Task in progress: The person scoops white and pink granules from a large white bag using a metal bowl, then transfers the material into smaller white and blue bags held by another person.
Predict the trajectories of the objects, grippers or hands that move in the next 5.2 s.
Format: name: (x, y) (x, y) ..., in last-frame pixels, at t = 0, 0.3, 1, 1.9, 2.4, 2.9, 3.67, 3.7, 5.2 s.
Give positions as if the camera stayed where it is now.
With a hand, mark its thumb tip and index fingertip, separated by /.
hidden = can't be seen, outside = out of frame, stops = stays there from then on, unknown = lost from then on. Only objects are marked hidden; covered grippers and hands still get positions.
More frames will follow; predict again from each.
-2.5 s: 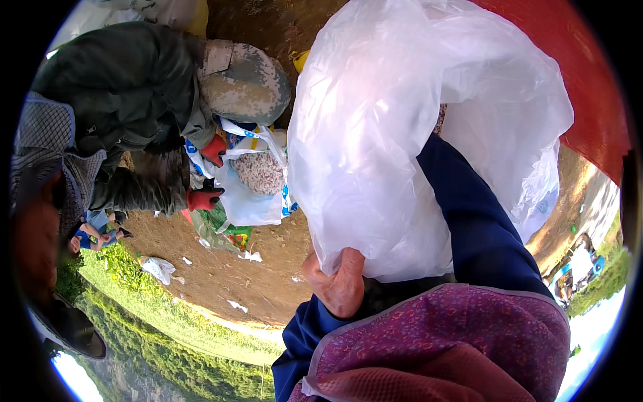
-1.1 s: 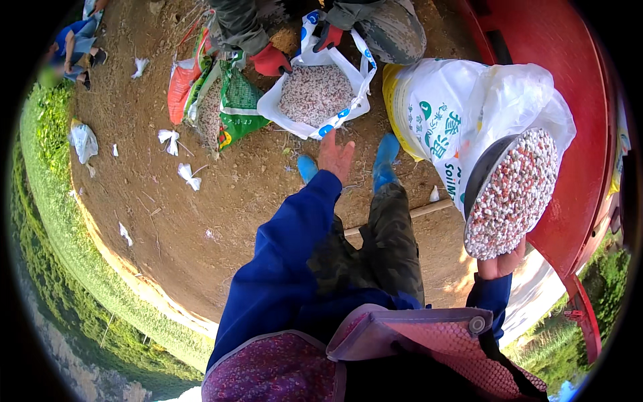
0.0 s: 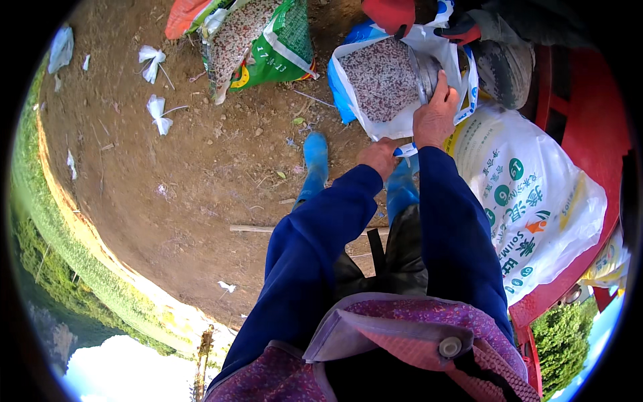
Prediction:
metal bowl: (426, 78) (504, 151) hidden (485, 186) (520, 192) (535, 246) (447, 124) (442, 117) hidden
large white and yellow fertilizer sack: (522, 196) (522, 196) (532, 211) (528, 208) (529, 213) (531, 205) (531, 205) (531, 205) (534, 214)
small white and blue bag: (390, 80) (401, 71) (401, 71) (401, 71) (401, 71) (401, 71) (379, 75) (378, 74) (414, 76)
left hand: (394, 155)/(395, 149) (398, 159)/(399, 126) (555, 227)/(552, 194) (560, 235)/(553, 229) (558, 236)/(557, 213) (536, 254)/(550, 218) (395, 152)/(398, 138) (395, 153)/(397, 141) (555, 224)/(549, 204)
right hand: (429, 107)/(441, 74) (508, 204)/(537, 190) (515, 190)/(528, 177) (498, 172)/(488, 164) (527, 203)/(519, 189) (534, 268)/(531, 250) (470, 154)/(461, 142) (463, 144)/(461, 133) (504, 189)/(517, 177)

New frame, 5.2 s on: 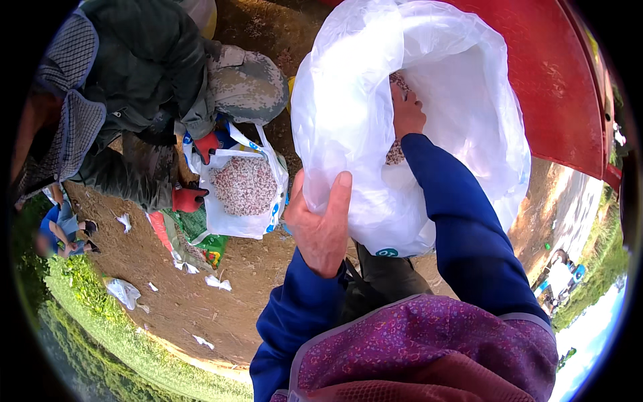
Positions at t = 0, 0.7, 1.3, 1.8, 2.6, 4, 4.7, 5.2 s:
metal bowl: hidden hidden (385, 126) (424, 135) (281, 214) (431, 167) (392, 154) (378, 149)
large white and yellow fertilizer sack: (410, 129) (395, 133) (407, 136) (397, 135) (397, 135) (397, 135) (391, 131) (399, 132)
small white and blue bag: (239, 186) (239, 186) (239, 186) (239, 186) (235, 199) (236, 189) stops
left hand: (352, 180)/(330, 167) (354, 207)/(340, 200) (349, 192)/(337, 182) (378, 210)/(310, 179) (285, 226)/(262, 215) (332, 226)/(283, 194) (345, 217)/(322, 209) (363, 196)/(351, 188)
right hand: (402, 115)/(396, 90) (368, 126)/(366, 119) (392, 121)/(380, 117) (458, 151)/(440, 139) (308, 227)/(295, 215) (472, 189)/(459, 145) (385, 119)/(390, 108) (373, 125)/(367, 127)

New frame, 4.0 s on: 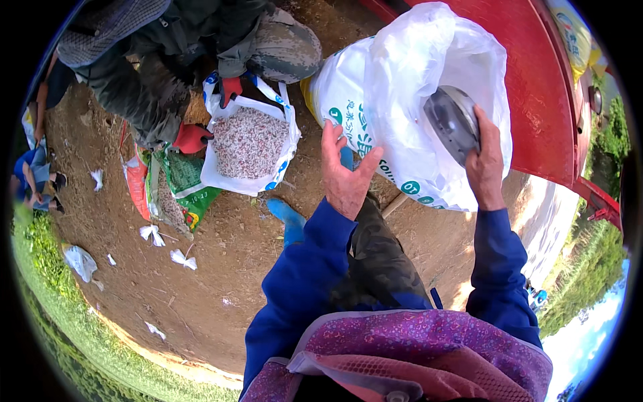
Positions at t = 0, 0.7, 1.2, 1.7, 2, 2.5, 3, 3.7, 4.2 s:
metal bowl: (454, 126) (407, 127) (391, 128) (414, 105) (452, 120) (429, 184) (263, 156) (236, 159) (347, 265)
small white and blue bag: (249, 141) (249, 141) (249, 141) (249, 141) (249, 141) (249, 141) (246, 152) (251, 221) (251, 221)
left hand: (378, 152)/(328, 125) (384, 152)/(365, 142) (414, 125)/(401, 122) (418, 126)/(400, 117) (415, 158)/(374, 125) (303, 186)/(279, 175) (298, 182)/(294, 175) (286, 224)/(265, 212) (267, 291)/(264, 284)
right hand: (480, 148)/(478, 108) (394, 112)/(399, 104) (388, 110)/(380, 112) (425, 108)/(411, 105) (469, 137)/(454, 128) (469, 193)/(447, 174) (289, 152)/(294, 141) (271, 159)/(244, 140) (393, 251)/(398, 229)

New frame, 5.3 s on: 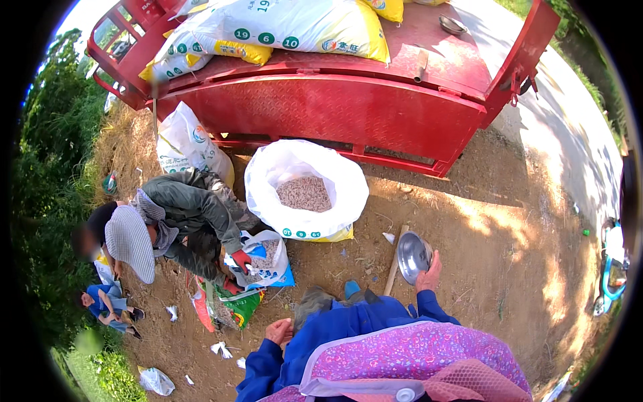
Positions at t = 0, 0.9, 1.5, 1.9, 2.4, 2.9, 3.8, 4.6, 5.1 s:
metal bowl: (413, 257) (448, 123) (440, 67) (440, 67) (440, 67) (440, 67) hidden hidden hidden
left hand: (294, 322)/(296, 322) (306, 293)/(309, 293) (352, 297)/(354, 298) (318, 266)/(310, 259) (424, 228)/(414, 216) (381, 320)/(393, 303) (321, 204)/(313, 192) (264, 179)/(263, 182) (267, 193)/(263, 181)
right hand: (426, 271)/(437, 251) (456, 136)/(456, 134) (459, 68)/(462, 70) (458, 84)/(468, 84) (322, 133)/(325, 112) (396, 78)/(397, 79) (342, 200)/(366, 197) (301, 156)/(293, 141) (299, 173)/(311, 178)

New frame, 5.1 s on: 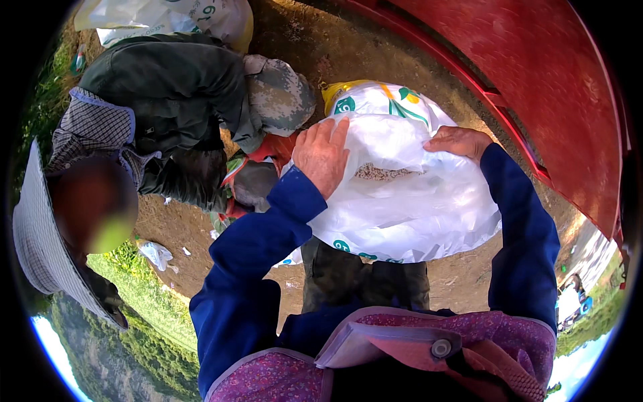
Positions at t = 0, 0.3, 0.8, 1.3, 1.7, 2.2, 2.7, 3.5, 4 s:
large white and yellow fertilizer sack: (394, 176) (391, 173) (399, 168) (380, 170) (376, 143) (400, 141) (410, 146) (415, 155) (422, 153)
left hand: (341, 153)/(336, 122) (363, 146)/(351, 124) (314, 124)/(337, 99) (309, 86)/(341, 73) (311, 84)/(313, 88) (346, 145)/(332, 132) (347, 156)/(337, 144) (438, 248)/(443, 189) (444, 266)/(458, 220)
right hand: (425, 148)/(432, 148) (419, 124)/(416, 132) (389, 182)/(405, 142) (358, 252)/(368, 219) (408, 227)/(397, 215) (427, 139)/(437, 124) (387, 148)/(393, 139) (491, 225)/(508, 211) (461, 227)/(462, 221)

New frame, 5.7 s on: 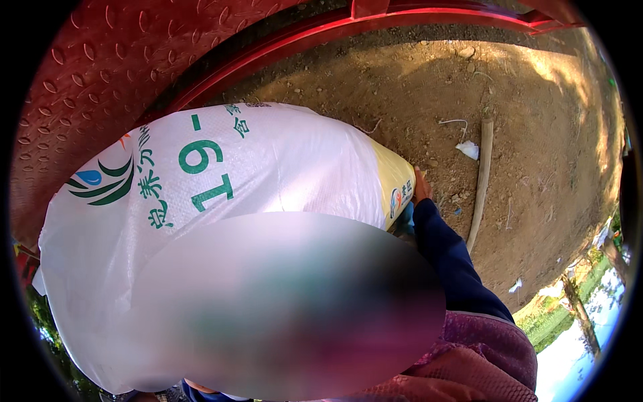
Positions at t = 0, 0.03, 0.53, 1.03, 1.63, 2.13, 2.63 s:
large white and yellow fertilizer sack: (226, 216) (226, 216) (232, 269) (285, 286) (303, 271) (320, 263) hidden
left hand: (231, 337)/(250, 291) (232, 337)/(251, 290) outside/(295, 380) unknown
right hand: (416, 171)/(407, 179) (415, 171)/(406, 178) (410, 178)/(397, 178) (481, 215)/(469, 214) (437, 198)/(456, 199) (437, 206)/(439, 202) unknown

